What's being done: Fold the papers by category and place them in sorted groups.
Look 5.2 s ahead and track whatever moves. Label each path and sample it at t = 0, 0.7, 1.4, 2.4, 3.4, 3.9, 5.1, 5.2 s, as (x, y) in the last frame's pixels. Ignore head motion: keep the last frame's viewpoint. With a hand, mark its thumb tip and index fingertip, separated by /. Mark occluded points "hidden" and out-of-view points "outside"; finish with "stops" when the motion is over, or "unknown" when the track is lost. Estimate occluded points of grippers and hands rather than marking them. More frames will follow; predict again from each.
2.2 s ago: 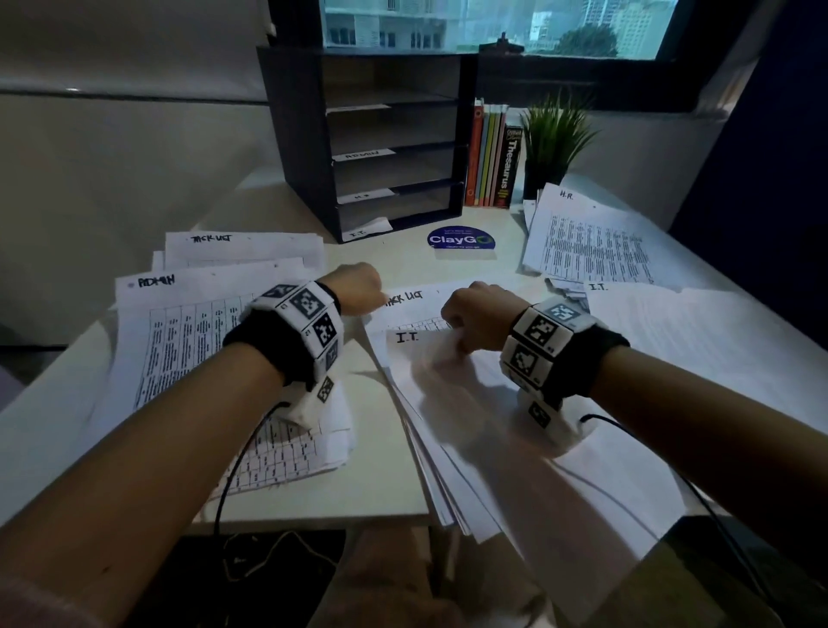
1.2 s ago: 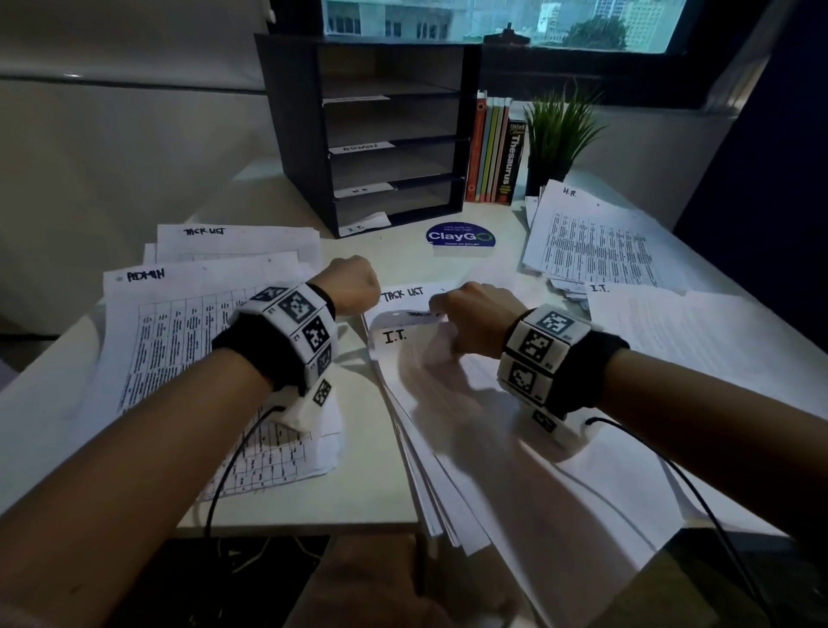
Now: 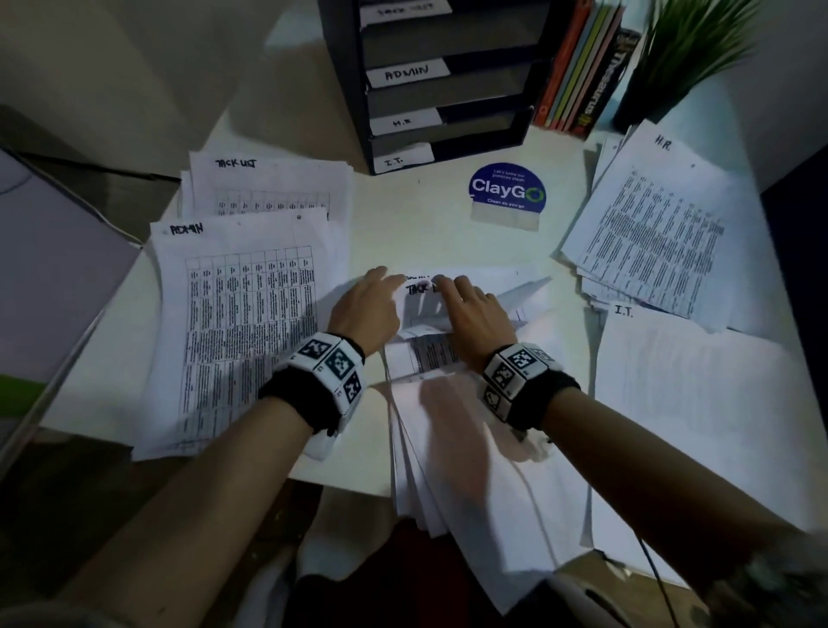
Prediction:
printed sheets labeled TASK LIST: (433, 350) (433, 344) (437, 352) (408, 54) (291, 70) (260, 188) stops
left hand: (384, 302)/(402, 270) (399, 278)/(396, 306) (432, 335)/(426, 315) (347, 101)/(329, 88) (247, 252)/(257, 227) (248, 239)/(257, 215) (403, 302)/(412, 266) (406, 302)/(416, 271)
right hand: (445, 320)/(435, 280) (446, 322)/(436, 280) (463, 343)/(455, 307) (519, 113)/(513, 101) (381, 111)/(369, 112) (341, 256)/(328, 258) (461, 316)/(446, 302) (466, 329)/(450, 313)

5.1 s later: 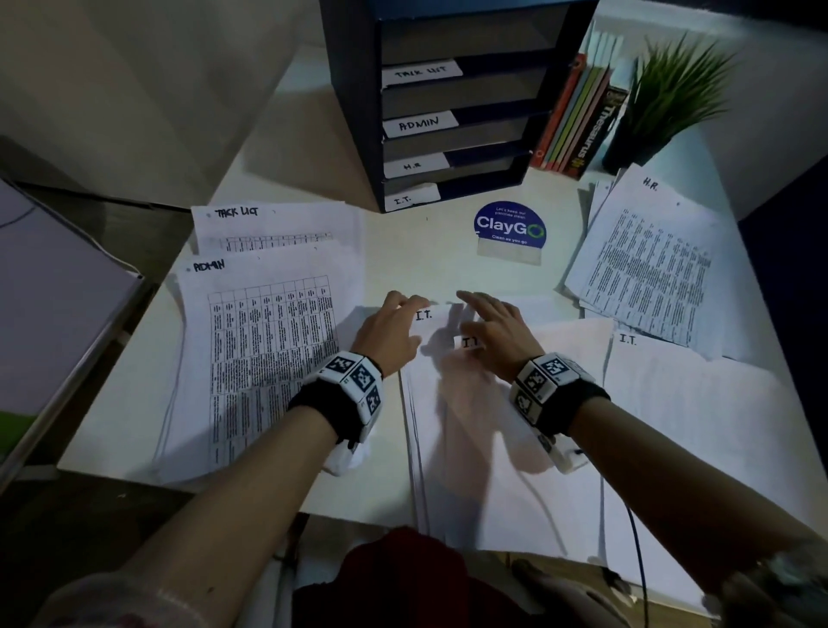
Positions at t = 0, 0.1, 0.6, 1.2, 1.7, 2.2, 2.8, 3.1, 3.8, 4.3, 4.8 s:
faintly printed sheets labeled I.T.: (505, 434) (505, 434) (505, 448) (505, 445) (509, 434) (495, 398) (629, 263) (680, 409) (700, 449) stops
left hand: (418, 335)/(426, 300) (421, 335)/(430, 305) (403, 321)/(416, 315) (409, 320)/(412, 336) (448, 322)/(430, 307) (465, 336)/(448, 317) (507, 304)/(500, 298) (486, 389)/(475, 333) (439, 367)/(431, 315) (440, 354)/(438, 318) (421, 340)/(421, 319)
right hand: (473, 347)/(457, 333) (478, 360)/(462, 344) (473, 363)/(465, 361) (462, 373)/(452, 367) (488, 327)/(468, 300) (561, 332)/(562, 325) (756, 336)/(742, 335) (786, 458)/(766, 454) (491, 369)/(492, 305) (481, 364)/(464, 316) (482, 360)/(460, 313)

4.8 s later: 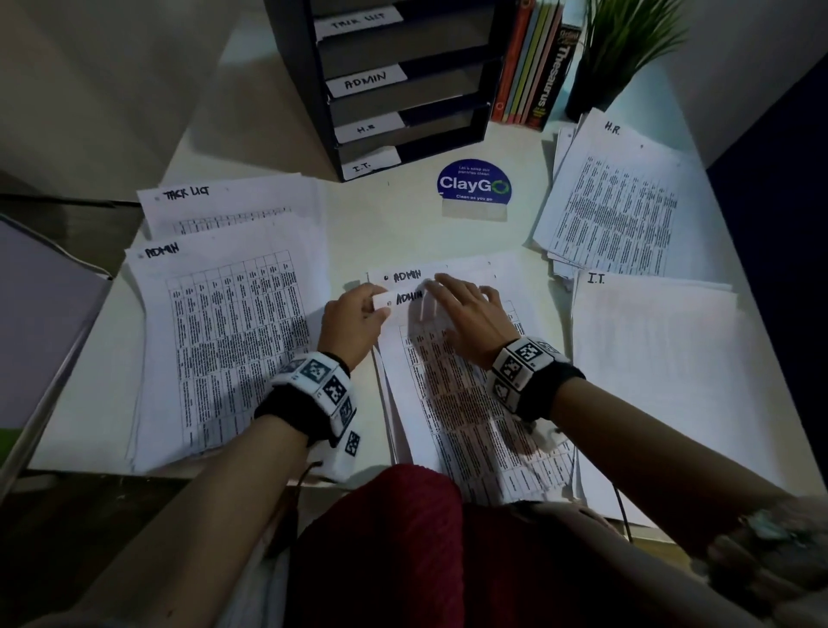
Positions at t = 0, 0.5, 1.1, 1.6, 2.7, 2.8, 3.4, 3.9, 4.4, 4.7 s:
printed sheets labeled ADMIN: (466, 386) (465, 385) (468, 379) (471, 378) (472, 389) (473, 387) (472, 389) (473, 388) (455, 347) (421, 314)
left hand: (388, 305)/(386, 284) (396, 313)/(390, 287) (395, 276)/(398, 270) (407, 286)/(408, 282) (381, 257)/(380, 267) (389, 259)/(385, 275) (369, 254)/(389, 279) (377, 261)/(383, 277) (393, 280)/(384, 265) (369, 246)/(366, 240)
right hand: (452, 321)/(426, 275) (447, 322)/(420, 286) (450, 336)/(441, 308) (452, 328)/(440, 275) (449, 365)/(440, 332) (441, 354)/(434, 323) (446, 320)/(428, 279) (450, 352)/(435, 318) (445, 244)/(438, 221) (496, 264)/(492, 264)

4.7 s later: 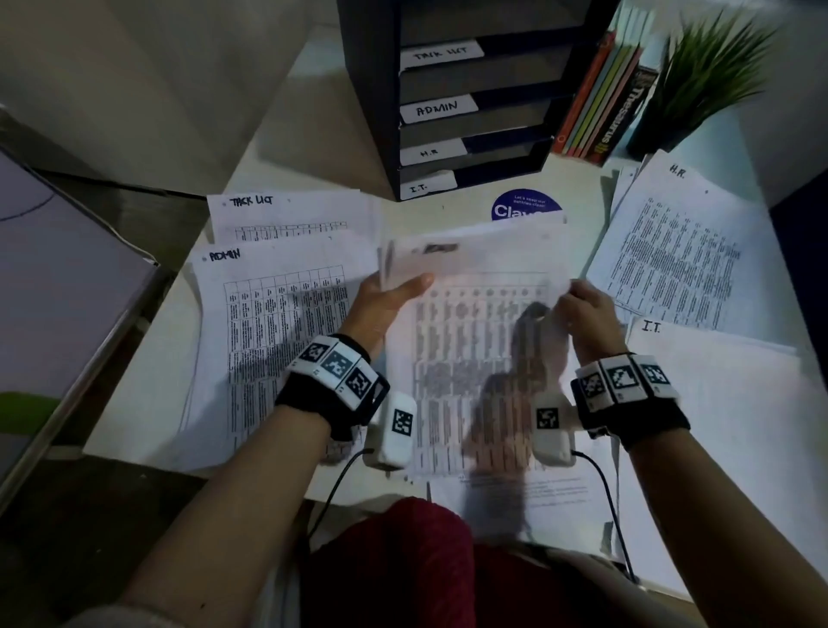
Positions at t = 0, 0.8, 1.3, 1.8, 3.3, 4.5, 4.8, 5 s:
printed sheets labeled ADMIN: (476, 350) (306, 338) (288, 352) stops
text sheets labeled I.T.: (524, 502) (524, 502) (524, 502) (524, 502) (509, 433) (530, 299) (664, 356) (691, 427)
left hand: (430, 276)/(427, 269) (225, 326)/(204, 328) (332, 290)/(335, 284) (420, 322)/(420, 296) (418, 300)/(426, 293) (445, 247)/(460, 251) (516, 319)/(496, 288) (520, 354)/(496, 294)
right hand: (552, 304)/(546, 302) (386, 356)/(378, 358) (455, 312)/(460, 272) (468, 347)/(465, 290) (486, 376)/(473, 342) (606, 350)/(604, 355) (746, 430)/(749, 442) (785, 502)/(782, 515)

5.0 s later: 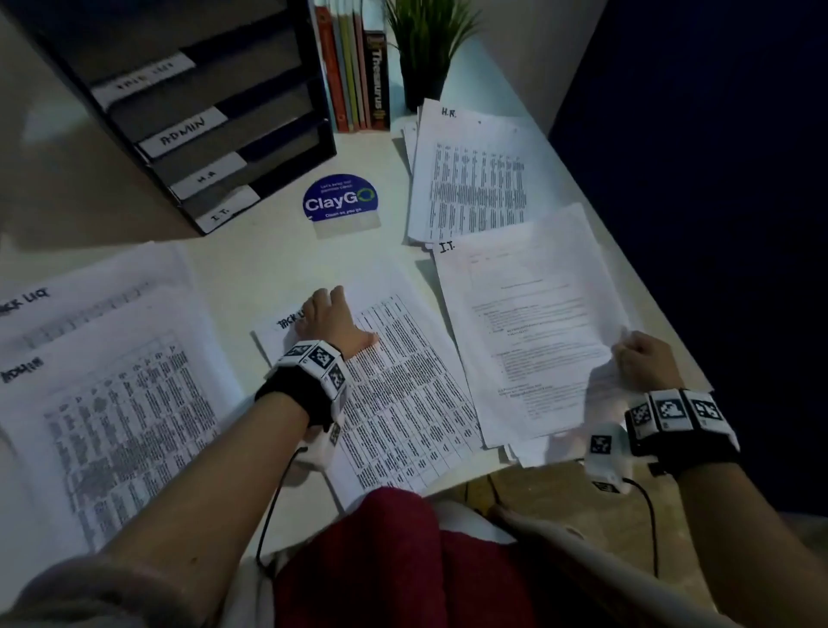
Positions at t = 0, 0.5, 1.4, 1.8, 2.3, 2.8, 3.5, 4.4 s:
text sheets labeled I.T.: (537, 326) (572, 344) (548, 338) stops
printed sheets labeled TASK LIST: (386, 386) (386, 386) (348, 403) (347, 406) (342, 396) (346, 392) (354, 395) (363, 395)
left hand: (379, 333)/(337, 287) (355, 354)/(283, 317) (315, 344)/(288, 321) (261, 303)/(274, 342) (252, 305)/(277, 321) (266, 319)/(278, 334) (278, 329)/(271, 339) (280, 341)/(269, 330)
right hand: (618, 352)/(619, 363) (509, 315)/(518, 293) (342, 348)/(305, 297) (340, 354)/(322, 326) (331, 338)/(304, 306) (338, 338)/(299, 302) (334, 336)/(290, 300) (357, 359)/(337, 336)

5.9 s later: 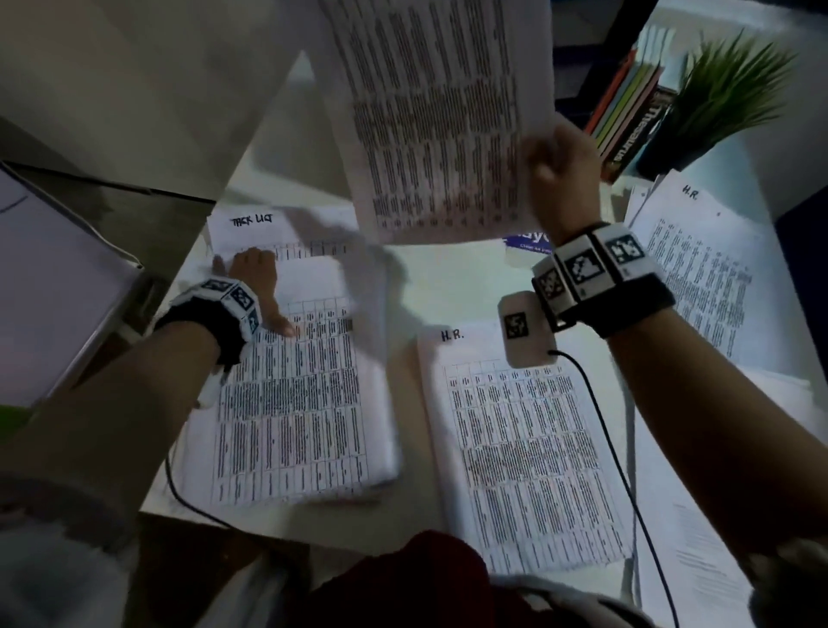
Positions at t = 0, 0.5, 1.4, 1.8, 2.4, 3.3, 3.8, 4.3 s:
printed sheets labeled TASK LIST: (433, 97) (354, 144) (303, 247) stops
printed sheets labeled H.R.: (524, 447) (524, 447) (524, 447) (524, 447) (532, 465) (537, 470) (545, 475) (545, 423)
left hand: (307, 335)/(263, 267) (269, 295)/(264, 266) (317, 290)/(317, 249) (412, 347)/(423, 359) (424, 342)/(415, 313) (457, 319)/(443, 352) (502, 371)/(472, 356) (487, 316)/(475, 301)
right hand: (534, 157)/(507, 145) (441, 220)/(424, 204) (487, 329)/(487, 286) (481, 373)/(475, 314) (496, 422)/(490, 380) (484, 384)/(496, 350) (501, 373)/(499, 347) (601, 338)/(587, 312)

